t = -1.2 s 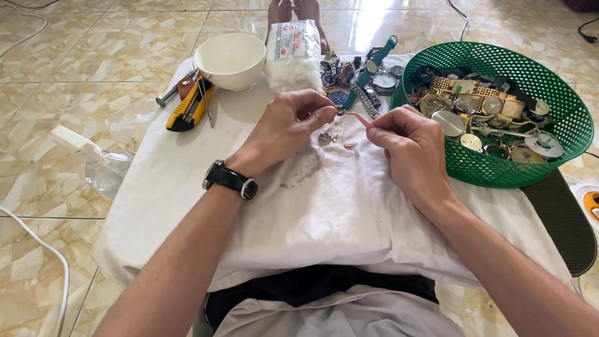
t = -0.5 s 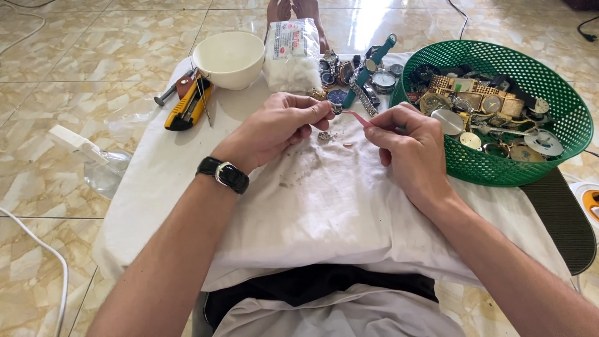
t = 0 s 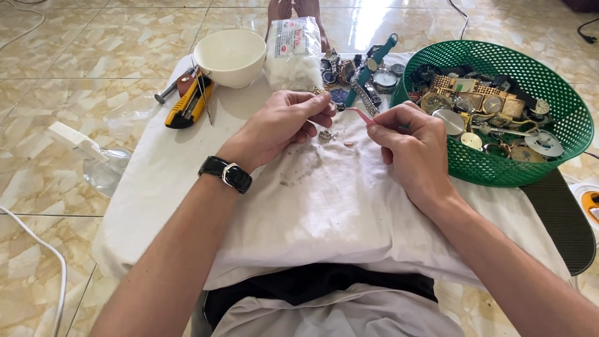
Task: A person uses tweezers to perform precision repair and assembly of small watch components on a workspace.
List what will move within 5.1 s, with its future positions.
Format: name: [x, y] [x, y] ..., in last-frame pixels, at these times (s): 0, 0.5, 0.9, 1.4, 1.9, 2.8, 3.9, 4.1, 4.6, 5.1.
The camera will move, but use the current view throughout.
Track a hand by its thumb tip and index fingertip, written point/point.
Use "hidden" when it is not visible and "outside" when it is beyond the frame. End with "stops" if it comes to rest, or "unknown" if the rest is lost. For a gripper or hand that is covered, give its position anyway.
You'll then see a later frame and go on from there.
left hand: [328, 92]/[332, 112] [328, 89]/[331, 112] [330, 92]/[330, 112] [332, 102]/[334, 109] [337, 106]/[339, 102] [337, 108]/[342, 104] [330, 108]/[334, 110] [332, 108]/[335, 108] [336, 107]/[337, 100] [335, 110]/[339, 102]

